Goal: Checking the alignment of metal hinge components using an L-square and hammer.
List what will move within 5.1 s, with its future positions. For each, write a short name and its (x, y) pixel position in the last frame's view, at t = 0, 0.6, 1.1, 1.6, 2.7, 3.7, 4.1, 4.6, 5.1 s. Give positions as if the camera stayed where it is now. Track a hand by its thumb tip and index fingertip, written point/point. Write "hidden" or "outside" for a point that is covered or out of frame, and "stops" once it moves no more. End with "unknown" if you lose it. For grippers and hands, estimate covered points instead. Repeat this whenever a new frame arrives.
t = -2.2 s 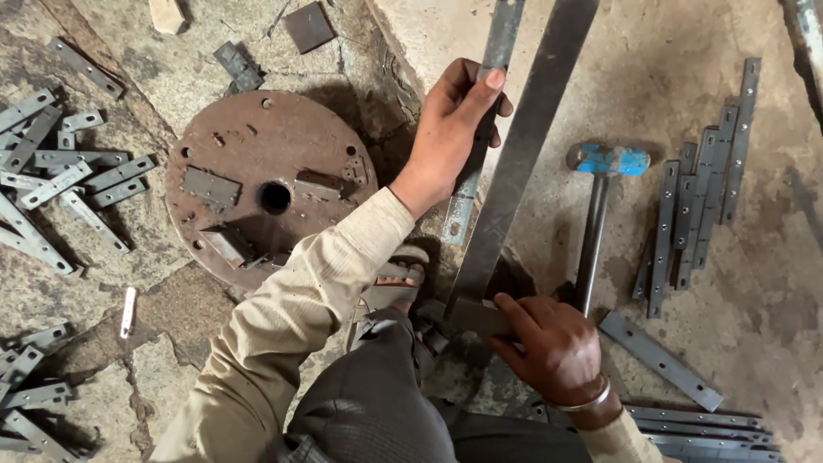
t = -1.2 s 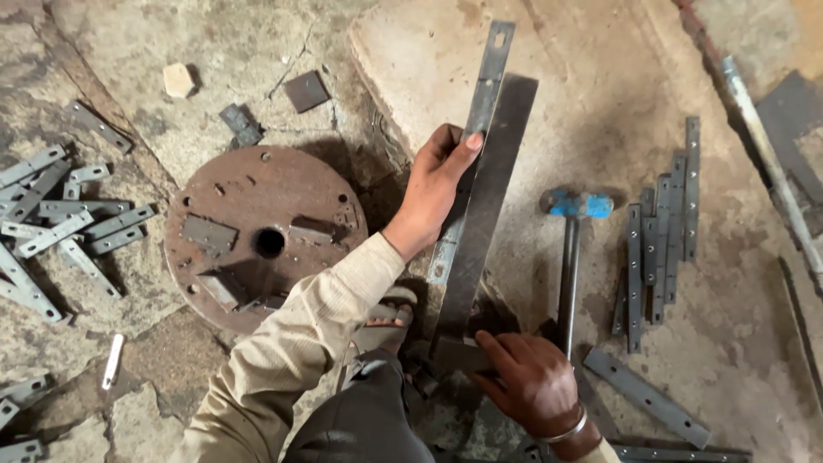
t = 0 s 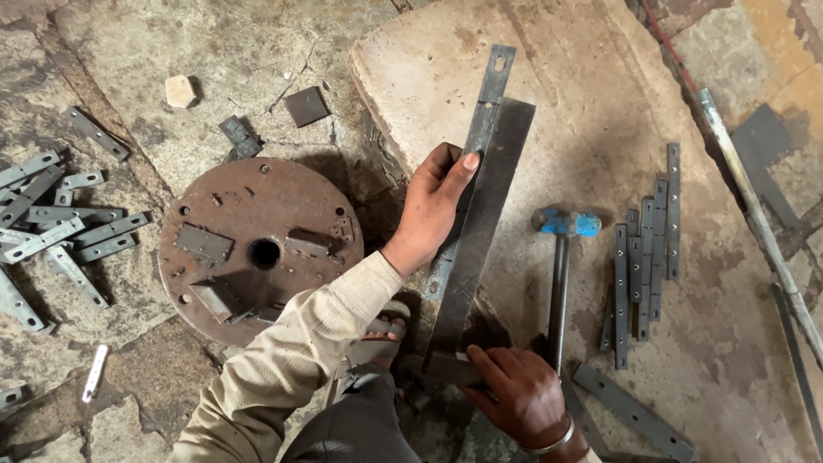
metal hinge strip with holes: (471, 174) (450, 173) (447, 190) (449, 216) (486, 199) (482, 210) stops
steel L-square: (480, 238) (567, 227) (672, 299) (678, 246) stops
blue-headed hammer: (561, 268) (561, 268) (561, 268) (561, 268) (565, 226) (601, 227) (616, 196) (581, 218) (583, 211)
left hand: (473, 156)/(466, 178) (453, 156)/(456, 169) (449, 185)/(443, 184) (422, 198)/(378, 158) (434, 228)/(439, 211) (430, 239)/(431, 215) (424, 253)/(425, 245) (419, 252)/(417, 246) (455, 244)/(459, 256)
right hand: (465, 388)/(472, 346) (512, 331)/(523, 319) (604, 316)/(630, 321) (506, 261)/(511, 263) (554, 274)/(546, 282) (575, 250)/(565, 254) (587, 244)/(571, 254) (563, 254)/(556, 260) (573, 240)/(578, 254)

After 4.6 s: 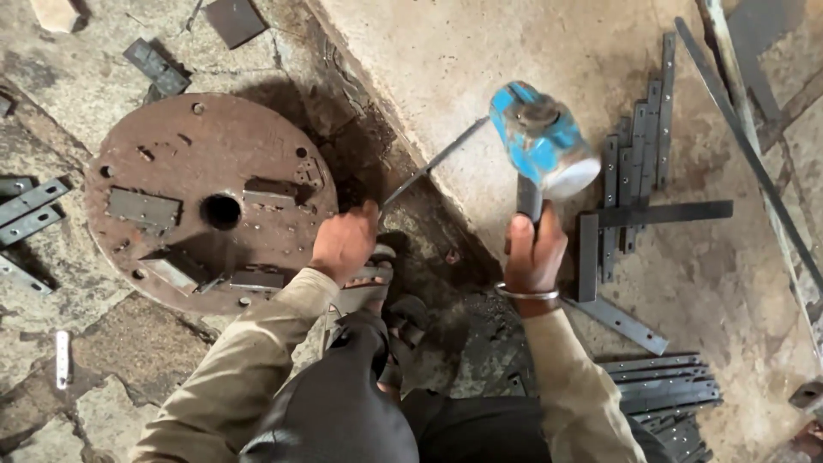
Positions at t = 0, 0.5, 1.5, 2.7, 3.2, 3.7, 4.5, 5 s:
metal hinge strip with holes: (427, 168) (426, 166) (479, 151) outside outside outside outside outside
steel L-square: (653, 213) (653, 213) (653, 213) outside outside outside outside (813, 225)
blue-headed hammer: (532, 180) (537, 157) (535, 159) (625, 285) stops
left hand: (367, 220)/(365, 213) (403, 210)/(409, 220) (454, 130)/(501, 181) (800, 221)/(681, 219) outside/(760, 121) outside outside outside
right hand: (518, 212)/(512, 215) (531, 185)/(537, 199) (529, 198)/(544, 187) (646, 254)/(684, 223) (553, 394)/(613, 343) (543, 413)/(600, 374) (531, 412)/(591, 373) (521, 397)/(579, 355)

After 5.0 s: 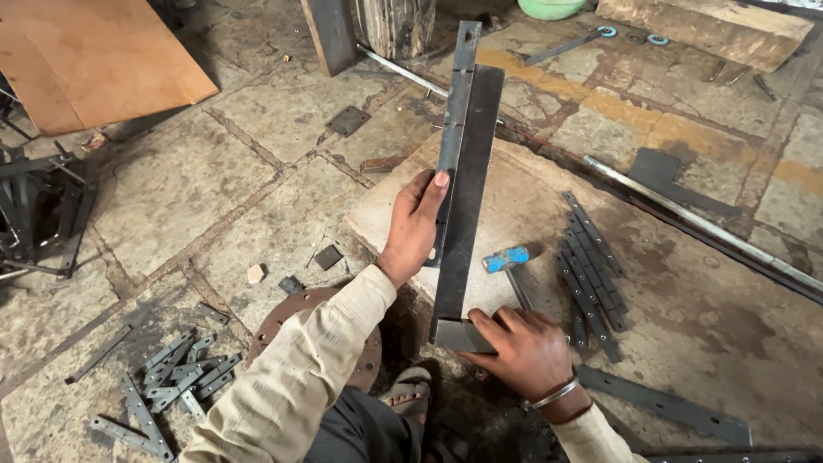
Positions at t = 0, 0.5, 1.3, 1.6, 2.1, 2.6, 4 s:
metal hinge strip with holes: (451, 144) (455, 137) (472, 165) (471, 156) (473, 157) (470, 155) (454, 149)
steel L-square: (468, 206) (470, 199) (493, 188) stops
left hand: (442, 176)/(451, 193) (445, 176)/(448, 197) (461, 196)/(461, 211) (462, 198)/(459, 219) (462, 197)/(459, 218) (460, 197)/(459, 216) (431, 175)/(456, 183)
right hand: (462, 354)/(474, 311) (464, 354)/(471, 312) (474, 342)/(487, 302) stops

